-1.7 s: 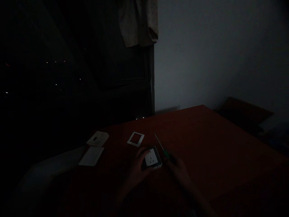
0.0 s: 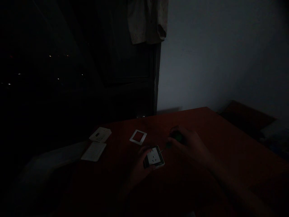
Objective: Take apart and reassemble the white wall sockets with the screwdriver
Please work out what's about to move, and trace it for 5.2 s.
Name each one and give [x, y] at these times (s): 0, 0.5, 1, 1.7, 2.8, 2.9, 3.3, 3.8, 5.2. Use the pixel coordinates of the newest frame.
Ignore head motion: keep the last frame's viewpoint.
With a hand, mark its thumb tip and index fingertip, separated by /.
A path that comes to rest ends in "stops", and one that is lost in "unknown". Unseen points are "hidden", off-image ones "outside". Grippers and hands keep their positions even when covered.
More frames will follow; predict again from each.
green-handled screwdriver: [171, 142] [170, 143] [170, 153] [164, 141] [162, 137] stops
right hand: [170, 139]/[170, 135] [168, 143]/[168, 139] [170, 157]/[166, 154] [165, 143]/[159, 135] [161, 135]/[158, 127] [162, 138]/[155, 128] [160, 139]/[154, 130] [160, 137]/[156, 128] [161, 137]/[156, 128]

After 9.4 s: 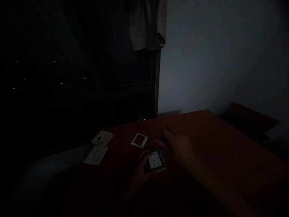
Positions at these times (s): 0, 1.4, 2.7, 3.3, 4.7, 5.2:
green-handled screwdriver: [163, 142] [169, 141] [177, 155] [177, 156] [163, 148] [159, 148]
left hand: [156, 171]/[155, 154] [155, 170]/[153, 154] [141, 163]/[144, 161] [147, 161]/[150, 159] [148, 162]/[150, 162] [147, 162]/[150, 162]
right hand: [159, 140]/[158, 132] [166, 140]/[169, 134] [179, 148]/[180, 144] [179, 149]/[180, 144] [163, 144]/[165, 138] [157, 146]/[158, 139]

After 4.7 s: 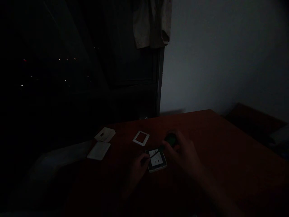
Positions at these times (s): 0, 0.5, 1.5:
green-handled screwdriver: [164, 146] [160, 146] [152, 144]
right hand: [164, 142]/[166, 136] [158, 143]/[159, 137] [149, 145]/[150, 136]

